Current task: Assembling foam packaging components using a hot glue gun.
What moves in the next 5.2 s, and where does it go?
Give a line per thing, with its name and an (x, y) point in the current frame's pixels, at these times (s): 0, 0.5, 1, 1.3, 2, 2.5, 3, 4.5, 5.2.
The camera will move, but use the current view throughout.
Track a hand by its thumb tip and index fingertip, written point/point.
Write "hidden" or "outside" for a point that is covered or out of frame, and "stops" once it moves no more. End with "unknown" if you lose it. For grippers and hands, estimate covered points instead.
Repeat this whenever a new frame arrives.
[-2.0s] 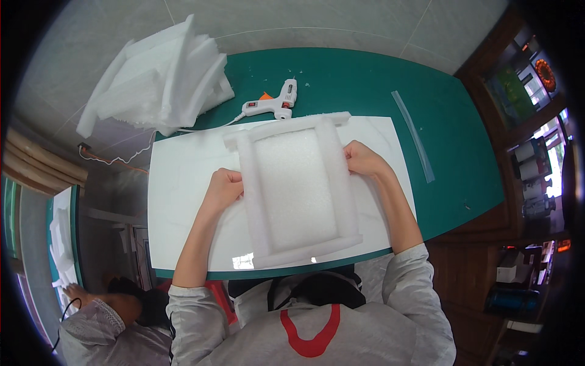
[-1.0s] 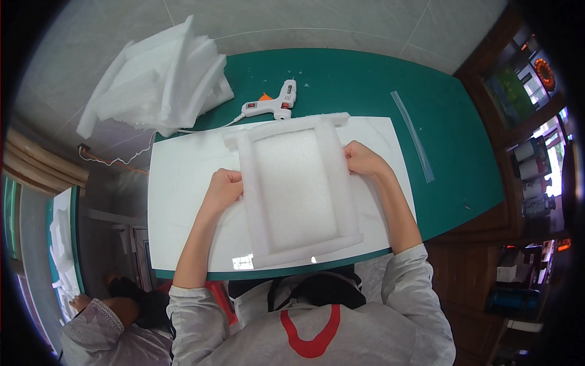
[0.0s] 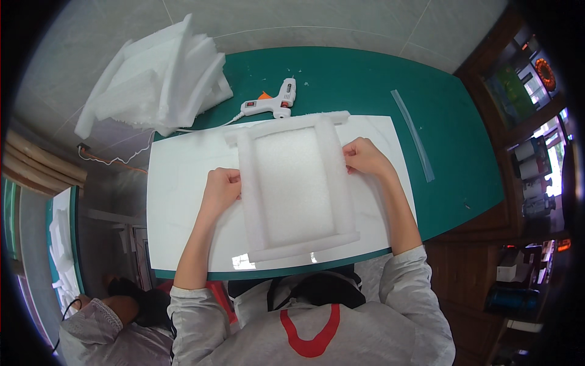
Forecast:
right hand: (343, 160)/(338, 163) (345, 160)/(346, 167) (346, 160)/(344, 166) (346, 161)/(344, 167) (341, 161)/(337, 162) (341, 161)/(338, 162) (342, 161)/(338, 162) (345, 159)/(341, 160) (348, 149)/(349, 149)

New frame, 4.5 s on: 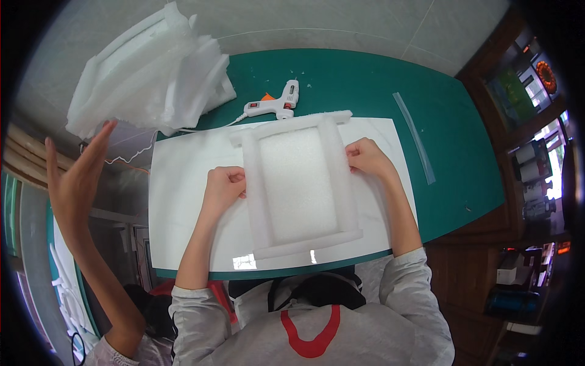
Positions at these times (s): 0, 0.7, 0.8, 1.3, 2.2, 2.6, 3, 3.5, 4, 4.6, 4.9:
white foam tray with raised border: (298, 187) (297, 185) (299, 185) (293, 182) (293, 182) (293, 182) (293, 182) (303, 176) (292, 182) stops
left hand: (245, 181)/(250, 178) (241, 166)/(236, 167) (241, 166)/(236, 167) (240, 159)/(241, 163) (201, 147)/(188, 130) (115, 246)/(109, 239) (217, 157)/(204, 134) (262, 141)/(233, 121) (236, 138)/(216, 130) (223, 139)/(210, 132) (241, 144)/(229, 126)
right hand: (347, 160)/(343, 162) (350, 151)/(350, 151) (351, 149)/(350, 148) (356, 136)/(353, 141) (357, 122)/(354, 116) (352, 123)/(347, 115) (350, 123)/(348, 115) (344, 133)/(346, 124) (340, 135)/(337, 127) (345, 125)/(361, 114) (342, 130)/(354, 119)

